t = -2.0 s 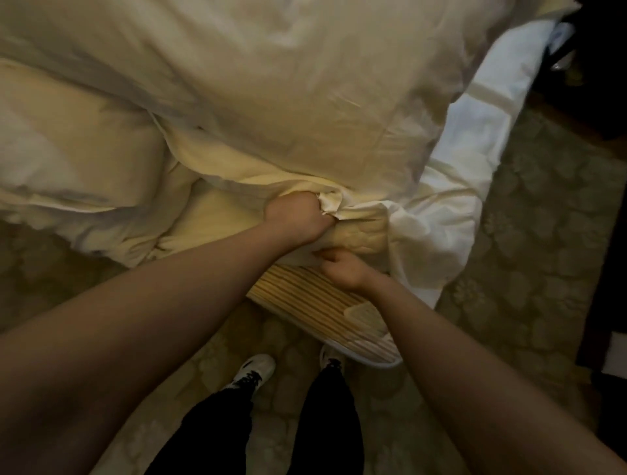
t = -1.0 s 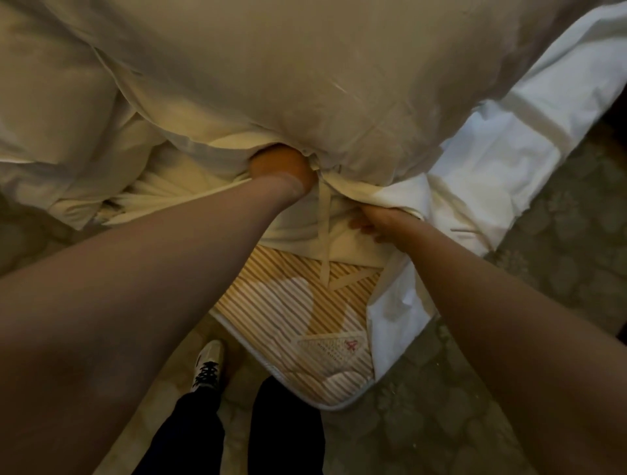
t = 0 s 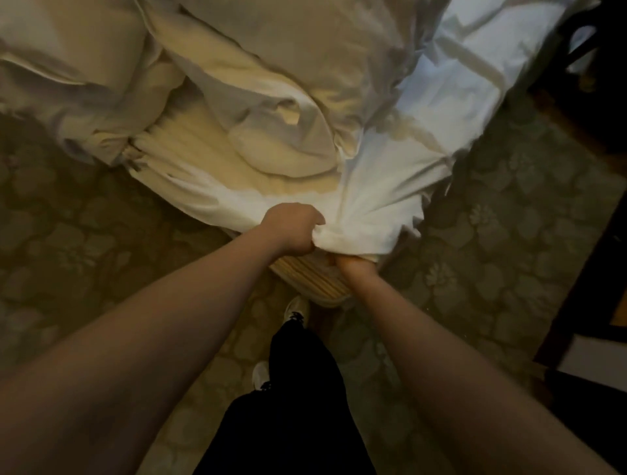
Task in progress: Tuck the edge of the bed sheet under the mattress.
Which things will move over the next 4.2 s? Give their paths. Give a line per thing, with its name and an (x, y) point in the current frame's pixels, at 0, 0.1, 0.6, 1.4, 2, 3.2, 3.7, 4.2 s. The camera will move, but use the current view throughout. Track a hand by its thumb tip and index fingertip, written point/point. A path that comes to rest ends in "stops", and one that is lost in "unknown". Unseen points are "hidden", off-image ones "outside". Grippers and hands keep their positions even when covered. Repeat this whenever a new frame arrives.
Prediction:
white bed sheet: (382, 181) (378, 174) (375, 174) (348, 183) (346, 190) (327, 232) (327, 232) (309, 144)
left hand: (318, 237)/(316, 241) (304, 253)/(303, 259) (310, 308)/(325, 310) (287, 416)/(290, 426) (221, 396)/(229, 400) (40, 191)/(48, 199) (81, 214)/(100, 202) (164, 197)/(163, 176)
right hand: (327, 237)/(338, 229) (325, 253)/(336, 244) (377, 295)/(365, 286) (328, 410)/(316, 410) (279, 381)/(283, 402) (102, 187)/(105, 186) (110, 225)/(121, 218) (178, 209)/(171, 182)

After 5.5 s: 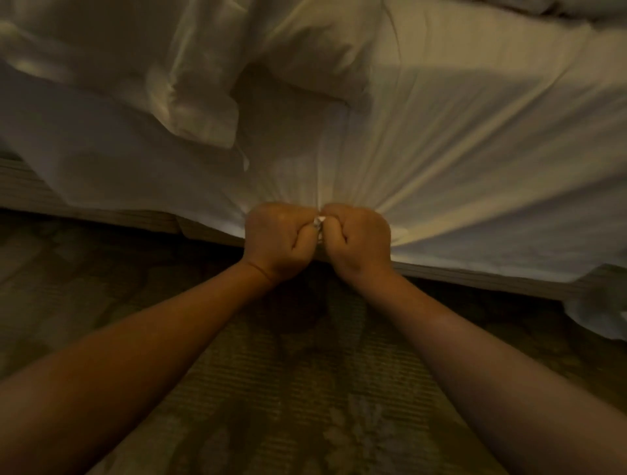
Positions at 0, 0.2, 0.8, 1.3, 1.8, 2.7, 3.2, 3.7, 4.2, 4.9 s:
white bed sheet: (382, 137) (376, 129) (375, 126) (350, 127) (333, 136) (356, 160) (349, 152) (369, 168) (379, 175) (120, 141)
left hand: (312, 215)/(307, 237) (311, 214)/(307, 235) (297, 220)/(305, 194) (294, 222)/(303, 194) (300, 209)/(307, 188) (197, 216)/(215, 207) (165, 205)/(199, 175) (194, 177)/(206, 170) (198, 174)/(214, 166) (111, 172)/(129, 173)
right hand: (328, 210)/(320, 227) (331, 208)/(323, 226) (325, 228)/(322, 205) (331, 235)/(326, 197) (316, 225)/(322, 196) (226, 231)/(233, 206) (210, 212)/(217, 182) (213, 207)/(228, 193) (207, 206)/(225, 192) (142, 185)/(144, 183)

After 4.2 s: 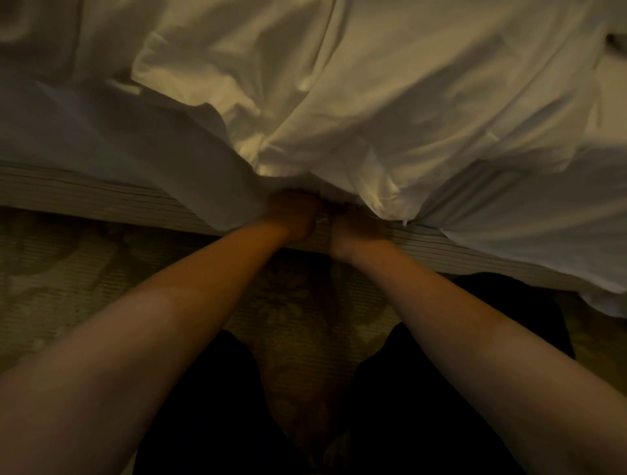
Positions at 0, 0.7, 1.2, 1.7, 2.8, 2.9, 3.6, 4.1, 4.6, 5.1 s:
white bed sheet: (465, 196) (225, 170) (167, 146) (165, 140) (557, 181) (557, 181) (573, 161) (564, 156) (563, 164) (567, 165)
left hand: (314, 205)/(321, 192) (256, 218)/(263, 213) (199, 220)/(208, 184) (199, 219)/(208, 177) (401, 257)/(410, 246) (427, 261)/(436, 252) (494, 262)/(509, 231) (487, 258)/(505, 235) (507, 248)/(502, 246) (506, 260)/(510, 236)
right hand: (326, 237)/(333, 219) (282, 228)/(273, 220) (235, 227)/(223, 195) (223, 224)/(214, 181) (444, 270)/(427, 241) (480, 272)/(461, 244) (533, 269)/(524, 233) (543, 262)/(538, 233) (538, 256)/(536, 249) (531, 271)/(527, 241)

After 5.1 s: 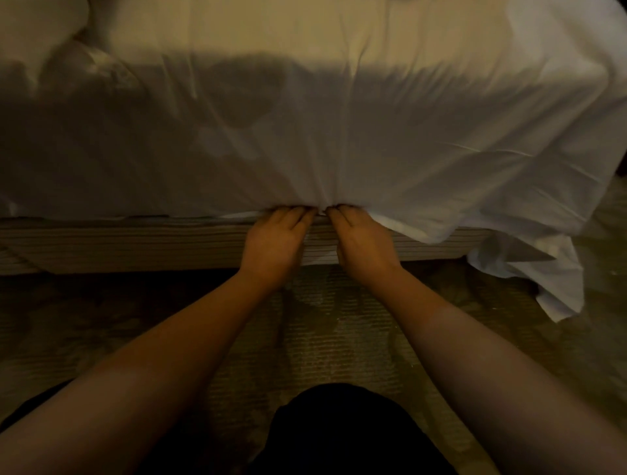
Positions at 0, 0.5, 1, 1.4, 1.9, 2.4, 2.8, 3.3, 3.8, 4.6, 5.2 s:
white bed sheet: (323, 113) (343, 112) (382, 113) (406, 109) (403, 118) (402, 118) (403, 116) (404, 114) (426, 102) (467, 90) (460, 99)
left hand: (300, 239)/(309, 210) (329, 223)/(321, 218) (406, 235)/(425, 205) (416, 225)/(431, 199) (413, 232)/(433, 198) (433, 239)/(433, 210) (430, 227)/(426, 219) (463, 244)/(454, 219) (480, 239)/(468, 209) (486, 230)/(465, 216) (521, 210)/(517, 197)
right hand: (347, 246)/(332, 212) (372, 244)/(343, 216) (440, 243)/(426, 208) (451, 232)/(430, 209) (445, 248)/(440, 199) (454, 253)/(436, 207) (457, 241)/(433, 207) (486, 237)/(469, 210) (488, 237)/(472, 206) (584, 180)/(568, 198) (588, 161)/(624, 124)

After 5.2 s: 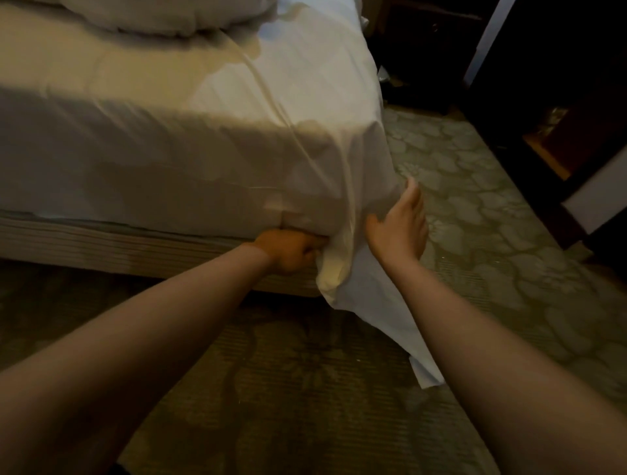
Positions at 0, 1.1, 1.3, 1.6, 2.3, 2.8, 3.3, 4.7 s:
white bed sheet: (235, 137) (219, 150) (216, 151) (212, 152) (234, 161) (211, 159) (201, 147) (208, 144)
left hand: (319, 249)/(330, 238) (315, 252)/(317, 248) (307, 241)/(306, 242) (279, 242)/(275, 247) (290, 247)/(294, 239) (266, 246)/(275, 251) (297, 283)/(294, 284) (276, 272)/(288, 259)
right hand: (373, 209)/(409, 179) (320, 258)/(307, 250) (320, 267)/(310, 247) (300, 272)/(291, 243) (300, 258)/(302, 236) (304, 263)/(295, 240) (311, 277)/(310, 249) (298, 275)/(291, 252)

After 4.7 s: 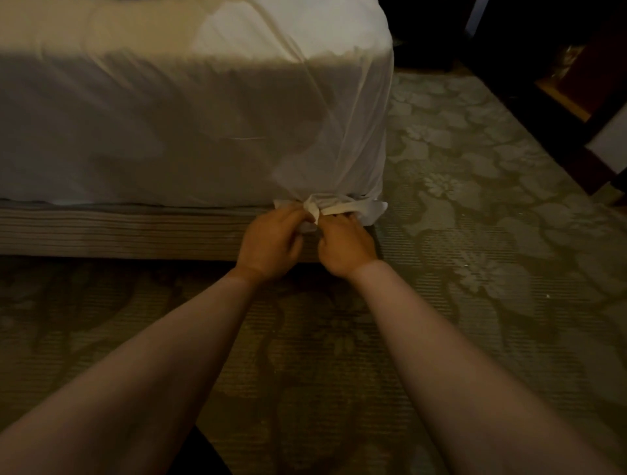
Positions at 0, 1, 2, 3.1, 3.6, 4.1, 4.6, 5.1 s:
white bed sheet: (216, 103) (237, 117) outside outside outside outside outside outside
left hand: (301, 233)/(311, 220) (295, 217)/(298, 203) unknown
right hand: (322, 236)/(313, 214) (307, 207)/(307, 209) unknown

